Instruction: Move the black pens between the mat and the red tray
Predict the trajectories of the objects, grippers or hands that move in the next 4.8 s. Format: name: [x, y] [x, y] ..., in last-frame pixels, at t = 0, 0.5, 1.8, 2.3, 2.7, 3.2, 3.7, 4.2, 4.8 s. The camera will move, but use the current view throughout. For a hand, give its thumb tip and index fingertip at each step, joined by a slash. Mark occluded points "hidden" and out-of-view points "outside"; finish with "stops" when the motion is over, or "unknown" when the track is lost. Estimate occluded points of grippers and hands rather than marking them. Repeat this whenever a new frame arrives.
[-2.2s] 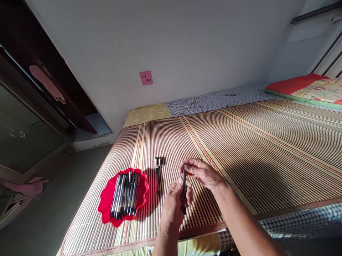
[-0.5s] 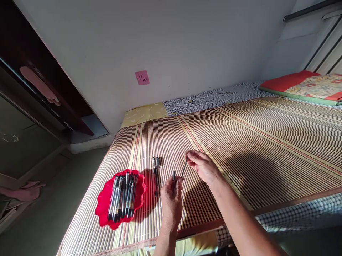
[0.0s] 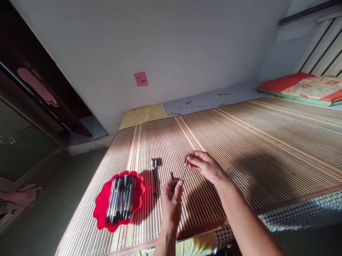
black pen with clear barrel: [173, 185] [168, 183] [158, 181] [159, 178] stops
thin pen refill: [184, 171] [178, 181] [165, 180] [165, 181] [164, 181] hidden hidden hidden hidden
left hand: [183, 179]/[182, 184] [170, 177]/[177, 180] [161, 189]/[164, 179] [160, 187]/[162, 178] stops
right hand: [187, 158]/[184, 160] [170, 165]/[174, 166] [168, 180]/[163, 176] [165, 183]/[161, 176] [164, 182]/[160, 177] [164, 183]/[160, 177] [164, 189]/[160, 179] [165, 194]/[159, 181] [165, 191]/[157, 180]

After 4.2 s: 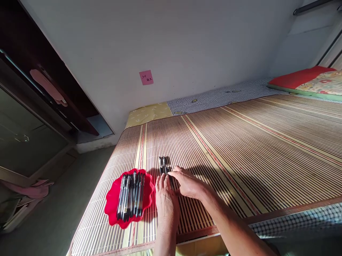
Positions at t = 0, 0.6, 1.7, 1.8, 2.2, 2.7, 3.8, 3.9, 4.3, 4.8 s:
right hand: [174, 192]/[168, 179] [174, 190]/[166, 178] [174, 191]/[166, 176] [174, 191]/[167, 177] [177, 188]/[172, 179] [175, 189]/[171, 183] [174, 190]/[171, 183] [175, 190]/[171, 183] [174, 189]/[169, 183] [175, 182]/[170, 181]

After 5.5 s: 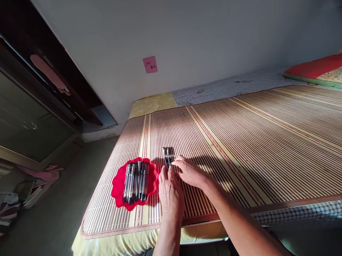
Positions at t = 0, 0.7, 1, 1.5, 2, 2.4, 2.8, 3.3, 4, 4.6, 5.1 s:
black pen with clear barrel: hidden hidden hidden [129, 180] [128, 179] [161, 165] [171, 166] [147, 169] [153, 169] stops
clear and black pen cap: hidden hidden hidden hidden hidden [161, 152] [175, 153] [190, 143] [174, 150] stops
left hand: [173, 176]/[171, 166] [158, 179]/[165, 179] [135, 178]/[135, 176] [140, 181]/[137, 183] [132, 181]/[130, 185] [161, 167]/[162, 170] [174, 165]/[174, 167] [149, 163]/[149, 164] [154, 163]/[154, 164] stops
right hand: [177, 171]/[171, 167] [178, 154]/[177, 157] [181, 153]/[180, 157] [181, 153]/[180, 157] [180, 153]/[180, 156] [173, 153]/[171, 156] [170, 153]/[172, 157] [188, 142]/[187, 139] [175, 154]/[170, 146] [174, 156]/[168, 149] [173, 153]/[169, 144]

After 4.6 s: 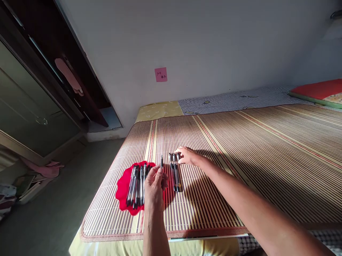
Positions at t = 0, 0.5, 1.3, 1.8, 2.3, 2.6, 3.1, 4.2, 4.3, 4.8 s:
black pen with clear barrel: [161, 173] [162, 172] [174, 174] [176, 182] [179, 184] [180, 187] [181, 186] [174, 178] [173, 177] [166, 180]
thin pen refill: hidden hidden hidden hidden hidden hidden hidden [187, 166] [186, 166] [196, 166]
left hand: [164, 166]/[162, 168] [165, 167]/[164, 169] [179, 168]/[178, 171] [180, 169]/[178, 178] [182, 170]/[181, 177] [183, 171]/[183, 180] [186, 172]/[182, 179] [187, 175]/[182, 179] [187, 175]/[181, 181] [169, 168]/[172, 170]
right hand: [180, 163]/[174, 155] [180, 159]/[175, 150] [177, 157]/[176, 162] [175, 161]/[174, 164] [179, 161]/[177, 165] [180, 161]/[177, 165] [181, 160]/[178, 163] [190, 150]/[189, 152] [189, 150]/[188, 153] [187, 153]/[190, 158]

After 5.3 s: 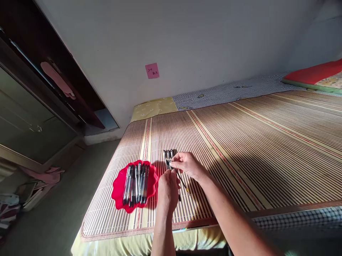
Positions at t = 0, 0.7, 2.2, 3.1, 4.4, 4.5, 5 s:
black pen with clear barrel: [172, 179] [174, 174] [176, 173] stops
thin pen refill: [182, 182] [184, 173] [182, 173] stops
left hand: [175, 168]/[179, 180] [172, 179]/[179, 171] [172, 186]/[182, 176] [175, 186]/[181, 177] [169, 176]/[171, 170] [170, 177]/[173, 171] [176, 187]/[179, 175]
right hand: [167, 164]/[173, 163] [182, 164]/[181, 163] [183, 168]/[178, 163] [180, 168]/[178, 167] [180, 168]/[177, 168] [180, 168]/[177, 169] [182, 169]/[179, 171]

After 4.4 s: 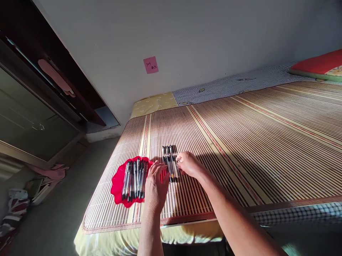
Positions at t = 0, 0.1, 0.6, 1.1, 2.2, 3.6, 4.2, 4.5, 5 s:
capped black pen: hidden hidden hidden hidden hidden [134, 166] [155, 165] [141, 164] [154, 164]
left hand: [166, 172]/[169, 166] [168, 173]/[170, 167] [175, 182]/[177, 171] [176, 182]/[181, 172] [115, 175]/[116, 172] [135, 170]/[136, 174] [157, 166]/[158, 168] [145, 165]/[146, 167] [155, 166]/[155, 167]
right hand: [178, 164]/[175, 164] [178, 164]/[175, 165] [180, 165]/[177, 167] [180, 162]/[178, 167] [173, 162]/[169, 162] [174, 148]/[173, 150] [175, 145]/[174, 147] [187, 135]/[185, 138] [189, 132]/[188, 136]

